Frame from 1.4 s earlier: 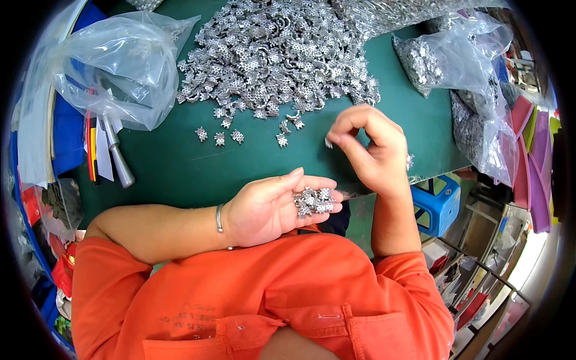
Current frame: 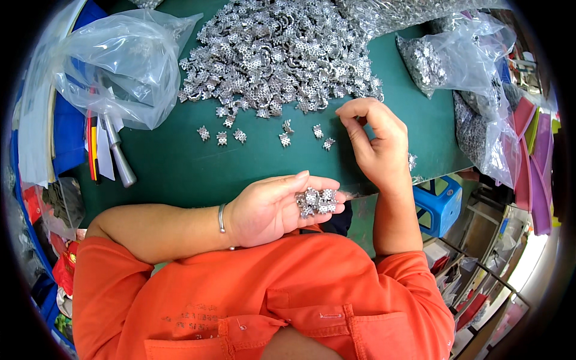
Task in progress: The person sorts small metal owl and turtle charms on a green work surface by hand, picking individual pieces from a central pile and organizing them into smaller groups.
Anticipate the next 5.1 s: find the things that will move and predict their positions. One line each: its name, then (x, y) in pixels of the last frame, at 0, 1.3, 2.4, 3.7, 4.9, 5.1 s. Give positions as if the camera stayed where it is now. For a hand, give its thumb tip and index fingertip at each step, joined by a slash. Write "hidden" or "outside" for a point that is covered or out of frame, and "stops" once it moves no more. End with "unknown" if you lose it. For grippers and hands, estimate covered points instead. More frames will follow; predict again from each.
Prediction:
left hand: (304, 167)/(336, 185) (301, 163)/(337, 184) (306, 167)/(336, 185) (311, 177)/(338, 186) (309, 184)/(338, 188) (310, 184)/(340, 188)
right hand: (346, 118)/(348, 113) (332, 141)/(337, 138) (318, 139)/(316, 134) (293, 140)/(292, 133) (349, 130)/(341, 121) (339, 134)/(333, 129)

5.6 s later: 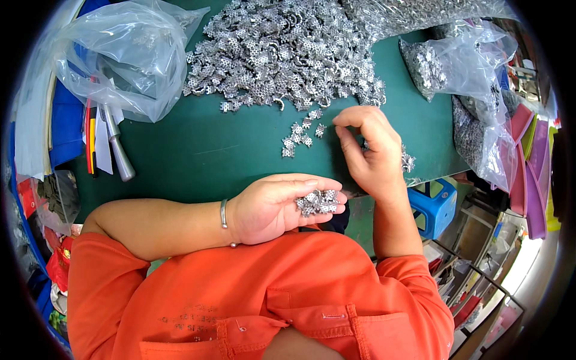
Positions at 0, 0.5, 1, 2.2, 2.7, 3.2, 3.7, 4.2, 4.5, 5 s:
silver turtle charm: (320, 130) (329, 192) hidden hidden hidden hidden hidden hidden hidden hidden
silver turtle charm: hidden hidden (325, 130) (326, 130) (326, 130) (326, 130) (326, 130) (385, 153) hidden hidden
left hand: (310, 179)/(338, 186) (308, 169)/(338, 183) stops
right hand: (340, 129)/(340, 123) (332, 163)/(335, 158) (328, 124)/(331, 120) (343, 116)/(346, 112) (339, 129)/(342, 123) (359, 121)/(361, 117) (339, 139)/(342, 135) (389, 146)/(390, 143) (328, 139)/(331, 135) (307, 138)/(305, 132)

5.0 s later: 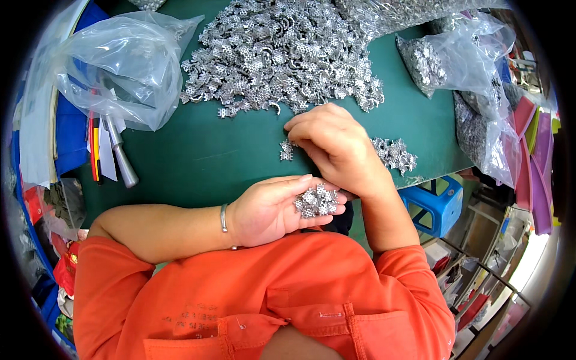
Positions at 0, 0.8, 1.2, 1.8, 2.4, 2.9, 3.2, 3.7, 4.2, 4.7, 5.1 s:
handful of silver charms: (316, 202) (316, 202) (316, 202) (316, 202) (315, 201) (314, 201) (314, 200) (312, 205) (320, 203) (183, 131) (113, 30)
silver turtle charm: hidden (315, 145) (315, 145) (315, 145) (315, 145) (316, 145) (328, 141) (340, 118) hidden hidden hidden
left hand: (306, 173)/(338, 186) (306, 174)/(337, 185) (306, 172)/(335, 186) (304, 171)/(335, 186) (305, 170)/(335, 184) (305, 171)/(334, 184) (305, 172)/(333, 184) (307, 184)/(332, 192) (315, 184)/(338, 189) (151, 126)/(173, 92) (96, 25)/(111, 18)
right hand: (305, 141)/(302, 135) (336, 128)/(339, 128) (329, 128)/(333, 125) (356, 124)/(362, 123) (344, 136)/(347, 136) (323, 136)/(326, 132) (333, 132)/(336, 129) (344, 113)/(345, 105) outside (386, 55)/(379, 42) (328, 135)/(323, 124)

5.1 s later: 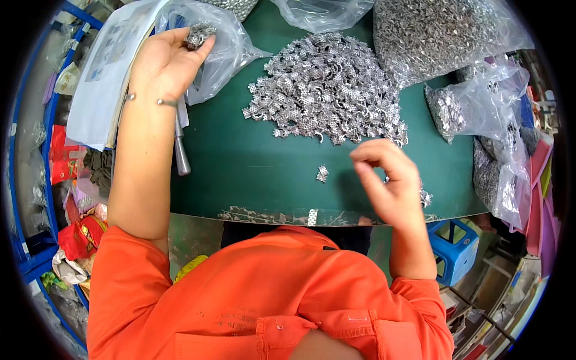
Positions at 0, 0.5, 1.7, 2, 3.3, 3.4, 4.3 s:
small heap of silver charms: (423, 197) (423, 197) (399, 184) (379, 185) hidden hidden hidden
left hand: (185, 26)/(196, 24) (174, 41)/(174, 31) (376, 169)/(376, 161) (372, 147)/(393, 161) (346, 5)/(346, 7) (344, 65)/(337, 52) (328, 144)/(346, 133)
right hand: (360, 166)/(358, 156) (376, 176)/(377, 163) (386, 177)/(394, 170) (364, 177)/(373, 169) (376, 172)/(380, 163) (338, 178)/(342, 157) (363, 193)/(365, 183)

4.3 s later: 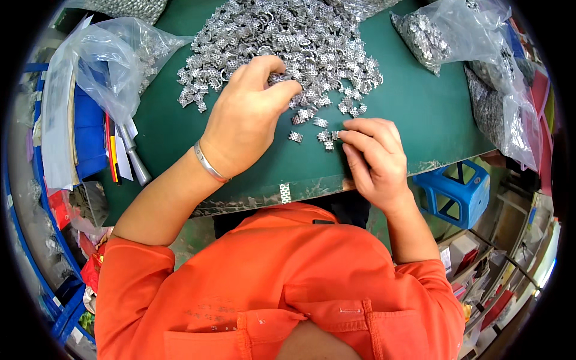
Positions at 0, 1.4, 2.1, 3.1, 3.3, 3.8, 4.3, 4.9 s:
small bunch of silver charms: hidden hidden (331, 184) (320, 194) stops
silver turtle charm: hidden (319, 123) (319, 123) (319, 123) (319, 123) (319, 123) (319, 123) (395, 127)
left hand: (281, 105)/(296, 87) (328, 199)/(332, 203) (312, 158)/(339, 174) (319, 192)/(341, 180) (320, 191)/(341, 181) (317, 196)/(343, 180) stops
right hand: (340, 150)/(338, 138) (358, 135)/(359, 125) (349, 159)/(352, 158) (339, 158)/(344, 156) (328, 141)/(335, 138) (335, 138)/(343, 138) (344, 123)/(343, 118) (401, 127)/(403, 125)

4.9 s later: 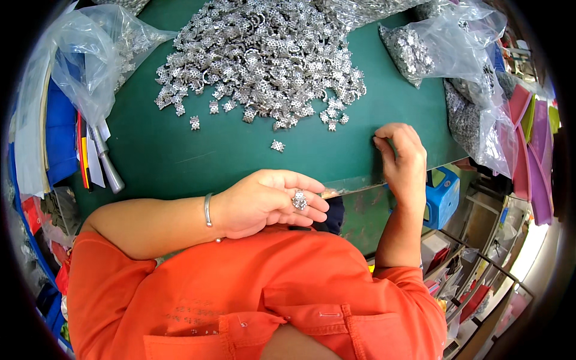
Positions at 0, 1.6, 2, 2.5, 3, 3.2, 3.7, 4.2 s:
silver turtle charm: hidden hidden hidden (320, 132) (320, 132) (318, 137) (318, 149) (318, 149)
right hand: (379, 137)/(382, 135) (346, 127)/(349, 126) (320, 160)/(326, 160) (340, 128)/(343, 125) (334, 135)/(337, 133) (326, 139)/(327, 138) (325, 129)/(329, 127) (346, 114)/(345, 111)

